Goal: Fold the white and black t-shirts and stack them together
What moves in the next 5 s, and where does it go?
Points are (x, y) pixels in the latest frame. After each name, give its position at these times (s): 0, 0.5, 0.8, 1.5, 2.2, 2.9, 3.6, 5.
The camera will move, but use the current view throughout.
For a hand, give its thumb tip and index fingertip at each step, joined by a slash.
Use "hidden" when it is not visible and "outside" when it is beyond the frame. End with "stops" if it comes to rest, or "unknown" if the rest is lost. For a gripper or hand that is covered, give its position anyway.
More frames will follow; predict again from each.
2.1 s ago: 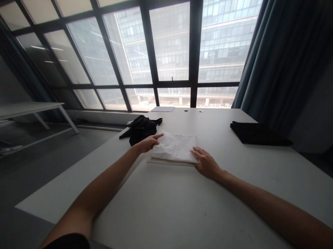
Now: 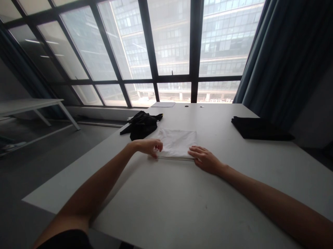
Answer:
left hand: (159, 158)/(160, 151) (154, 156)/(153, 156) (165, 142)/(164, 145) (174, 135)/(172, 130) (172, 134)/(169, 129) (191, 148)/(194, 141) (191, 150)/(193, 142) (173, 135)/(171, 130)
right hand: (197, 159)/(187, 154) (196, 160)/(186, 156) (192, 163)/(186, 159) (188, 146)/(184, 145) (188, 135)/(192, 131) (189, 153)/(184, 143) (197, 161)/(183, 147) (194, 135)/(193, 132)

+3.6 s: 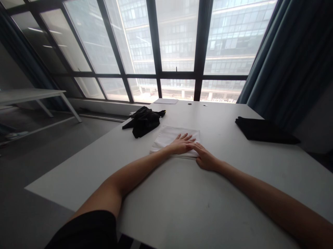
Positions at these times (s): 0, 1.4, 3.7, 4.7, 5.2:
white t-shirt: (175, 139) (175, 139) (195, 125) (263, 119) (267, 125)
left hand: (193, 148)/(196, 140) (175, 132)/(173, 128) (196, 106)/(189, 92) (235, 117)/(229, 107) (246, 125)/(239, 117)
right hand: (200, 160)/(186, 145) (197, 133)/(196, 130) (194, 127)/(186, 130) unknown

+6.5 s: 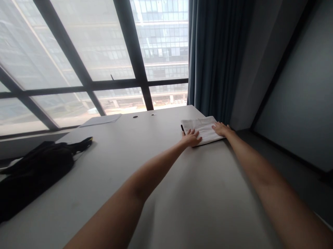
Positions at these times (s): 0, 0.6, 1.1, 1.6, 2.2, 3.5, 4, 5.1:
black Nike t-shirt: (35, 174) (35, 174) (35, 174) (35, 174) (35, 174) (35, 174) (39, 176) (71, 173)
left hand: (202, 137)/(200, 132) (191, 130)/(189, 125) (176, 140)/(176, 134) (142, 171)/(147, 161) (140, 177)/(144, 164) (124, 167)/(127, 158) (56, 169)/(39, 163) (125, 176)/(125, 164)
right hand: (211, 127)/(213, 124) (198, 125)/(198, 122) (198, 131)/(197, 128) (176, 142)/(176, 137) (152, 165)/(148, 156) (151, 168)/(147, 163) stops

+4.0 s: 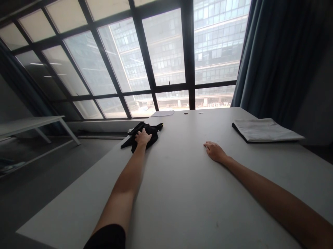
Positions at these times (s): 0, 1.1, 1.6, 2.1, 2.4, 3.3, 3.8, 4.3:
black Nike t-shirt: (145, 136) (162, 138) (174, 138) (186, 142) (198, 158) (199, 143) (200, 144) (198, 129)
left hand: (152, 134)/(145, 130) (190, 148)/(188, 141) (186, 140)/(187, 137) (190, 150)/(194, 144) (193, 153)/(197, 159) (179, 152)/(182, 146) (171, 156)/(173, 156) (170, 118)/(169, 115)
right hand: (207, 148)/(203, 145) (207, 147)/(203, 145) (200, 151)/(197, 143) (203, 145)/(198, 144) (206, 143)/(202, 142) (227, 146)/(224, 145) (239, 151)/(230, 150) (221, 117)/(220, 114)

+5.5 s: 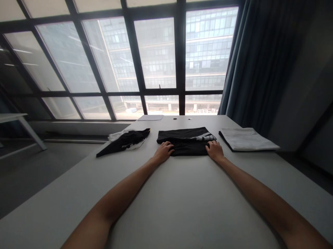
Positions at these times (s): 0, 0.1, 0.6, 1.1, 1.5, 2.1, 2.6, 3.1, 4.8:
black Nike t-shirt: (187, 142) (187, 141) (189, 144) (192, 149) (192, 154) (187, 152) (187, 164) (188, 163) (184, 156)
left hand: (173, 149)/(174, 145) (172, 150)/(172, 145) (175, 146)/(176, 144) (179, 169)/(183, 170) (182, 151)/(183, 150) (172, 147)/(173, 142) (172, 148)/(170, 144) (176, 140)/(174, 137) (131, 144)/(133, 136)
right hand: (206, 145)/(207, 143) (207, 146)/(208, 143) (215, 148)/(211, 144) (233, 163)/(227, 160) (215, 152)/(212, 152) (197, 152)/(197, 147) (201, 149)/(201, 147) (197, 134)/(199, 134) (235, 148)/(234, 144)

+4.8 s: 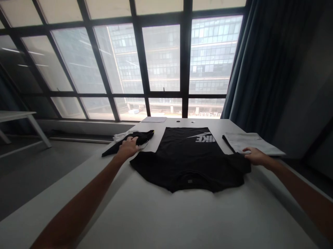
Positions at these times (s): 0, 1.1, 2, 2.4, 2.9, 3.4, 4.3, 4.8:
black Nike t-shirt: (188, 158) (190, 166) stops
left hand: (137, 145)/(139, 136) (193, 157)/(194, 151) (173, 148)/(171, 144) (176, 147)/(174, 142) (174, 147)/(170, 143) (190, 158)/(190, 151) (191, 158)/(191, 152) (188, 180)/(193, 169)
right hand: (240, 152)/(239, 148) (198, 156)/(196, 150) (206, 152)/(208, 148) (206, 153)/(208, 149) (206, 153)/(208, 148) (196, 158)/(195, 152) (203, 153)/(204, 150) (203, 154)/(204, 150)

